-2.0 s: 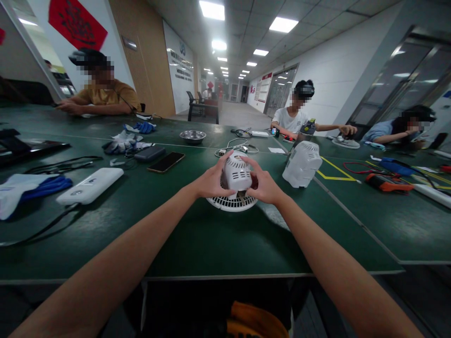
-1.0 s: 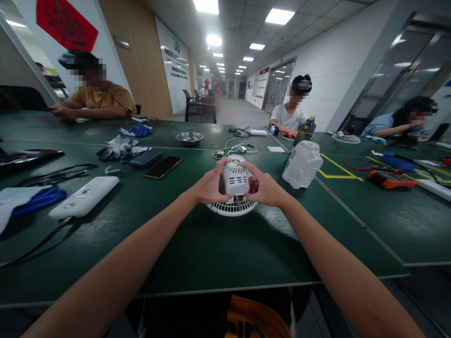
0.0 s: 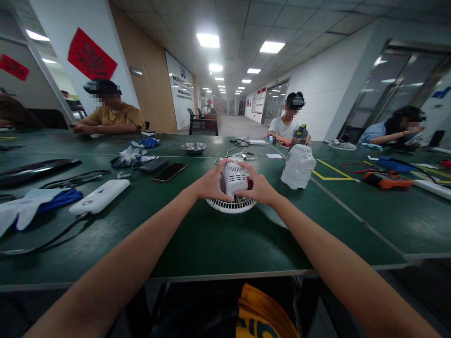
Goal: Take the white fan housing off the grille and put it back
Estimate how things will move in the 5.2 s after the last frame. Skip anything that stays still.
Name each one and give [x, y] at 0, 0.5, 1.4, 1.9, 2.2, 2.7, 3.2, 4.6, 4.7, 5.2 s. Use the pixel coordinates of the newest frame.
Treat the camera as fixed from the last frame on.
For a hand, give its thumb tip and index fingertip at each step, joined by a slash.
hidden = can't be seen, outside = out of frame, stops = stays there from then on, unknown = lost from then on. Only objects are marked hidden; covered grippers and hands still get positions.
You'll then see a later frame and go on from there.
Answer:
white round fan grille with motor: [231, 202] [231, 202] [231, 191] [235, 173] [236, 176] [230, 175] stops
white vented fan housing: [235, 179] [234, 177] [241, 170] [246, 176] [252, 181] [268, 174] [268, 177] [268, 177] hidden hidden
white vented fan housing: [301, 160] [301, 160] [301, 160] [301, 160] [301, 160] [301, 160] [299, 158] [279, 149] [289, 146] [303, 152]
stack of white fan housings: [297, 168] [297, 168] [297, 168] [297, 168] [297, 168] [297, 168] [296, 166] [276, 160] [284, 157] [297, 163]
left hand: [230, 200]/[231, 161] [232, 198]/[231, 161] [215, 172]/[215, 175] [218, 166]/[218, 169] [222, 171]/[220, 173] [217, 172]/[214, 173] stops
right hand: [237, 193]/[238, 164] [234, 191]/[239, 162] [244, 186]/[252, 161] [252, 170]/[245, 173] [251, 172]/[244, 174] [265, 179]/[272, 166] [291, 172]/[314, 158] [272, 164]/[289, 157] [280, 162]/[299, 156] [296, 161]/[314, 157]

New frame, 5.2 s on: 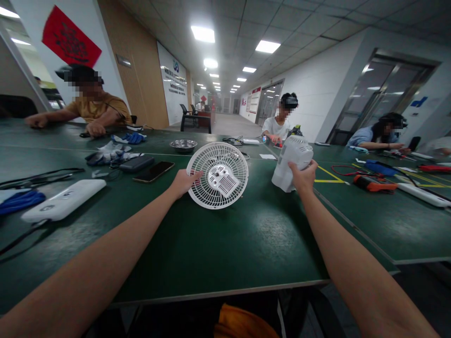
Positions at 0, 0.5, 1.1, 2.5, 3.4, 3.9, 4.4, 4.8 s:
white round fan grille with motor: [218, 176] [218, 176] [218, 175] [218, 175] [219, 175] [223, 171] [218, 194] [219, 194]
white vented fan housing: [297, 154] [297, 143] [253, 171] [251, 178] stops
left hand: [204, 172]/[203, 173] [204, 172]/[202, 174] [204, 172]/[203, 173] [203, 172]/[203, 174] [203, 169]/[202, 173] [190, 157]/[202, 171] [202, 171]/[204, 177] [206, 173]/[203, 179]
right hand: [290, 163]/[308, 159] [290, 160]/[314, 149] [251, 182]/[263, 176] [250, 180]/[255, 164] [240, 173]/[229, 183] [244, 169]/[247, 162] [231, 190]/[238, 166] [253, 176]/[261, 162]

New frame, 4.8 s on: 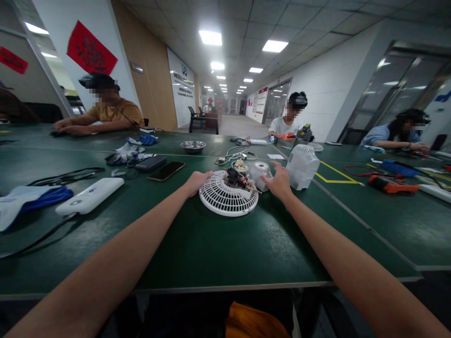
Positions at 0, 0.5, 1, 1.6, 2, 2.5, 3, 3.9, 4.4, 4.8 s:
white round fan grille with motor: [228, 193] [228, 194] [228, 193] [227, 196] [227, 196] [227, 201] [231, 205] stops
white vented fan housing: [260, 176] [263, 170] [254, 171] [237, 173] [238, 173] [238, 175] [237, 177] stops
left hand: [215, 173]/[212, 179] [215, 173]/[213, 181] [215, 172]/[212, 182] [216, 173]/[212, 181] [215, 173]/[213, 180] [231, 186]/[230, 173] [232, 189]/[232, 176] [229, 189]/[230, 170] [237, 197]/[232, 155] [238, 196]/[234, 161]

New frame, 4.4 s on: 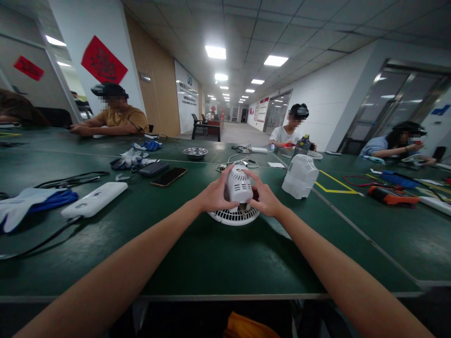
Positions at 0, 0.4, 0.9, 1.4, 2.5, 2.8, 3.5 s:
left hand: [237, 205]/[233, 164] [238, 204]/[235, 169] [235, 207]/[235, 169] [233, 212]/[235, 170] [236, 197]/[232, 167] [228, 184]/[227, 177] [227, 185]/[226, 179]
right hand: [247, 202]/[244, 172] [249, 202]/[244, 172] [248, 205]/[243, 174] [248, 206]/[242, 175] [246, 199]/[251, 168] stops

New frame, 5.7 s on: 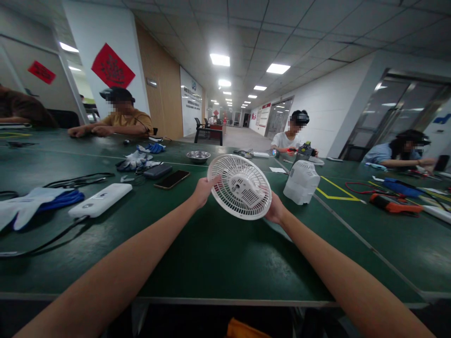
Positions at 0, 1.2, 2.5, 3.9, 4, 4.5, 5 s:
white vented fan housing: [252, 191] hidden [281, 193] [281, 193] hidden hidden hidden
white vented fan housing: [304, 177] [304, 177] [312, 167] [299, 168] [299, 168] [300, 167] [301, 163]
stack of white fan housings: [301, 183] [301, 183] [305, 172] [294, 180] stops
left hand: [221, 175]/[222, 179] [229, 188]/[227, 187] stops

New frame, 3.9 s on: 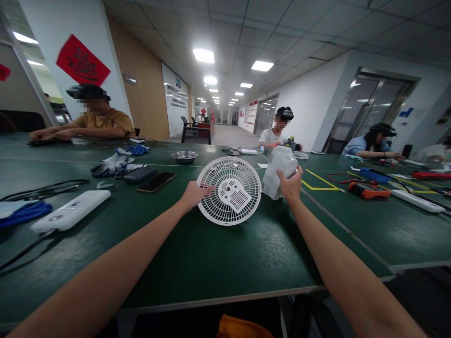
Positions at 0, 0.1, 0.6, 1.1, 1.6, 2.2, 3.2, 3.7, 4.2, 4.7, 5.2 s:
white vented fan housing: [284, 162] [284, 162] [285, 162] [285, 158] [264, 160] [253, 170] [250, 184] [246, 181] stops
right hand: [279, 171]/[296, 165] [281, 170]/[296, 164] [283, 170]/[297, 163] [282, 170]/[299, 162] [263, 173]/[278, 162] [253, 180]/[262, 171] [250, 188]/[261, 181] [256, 181]/[258, 182] [276, 176]/[293, 166] [268, 184]/[286, 174] [276, 183]/[296, 175]

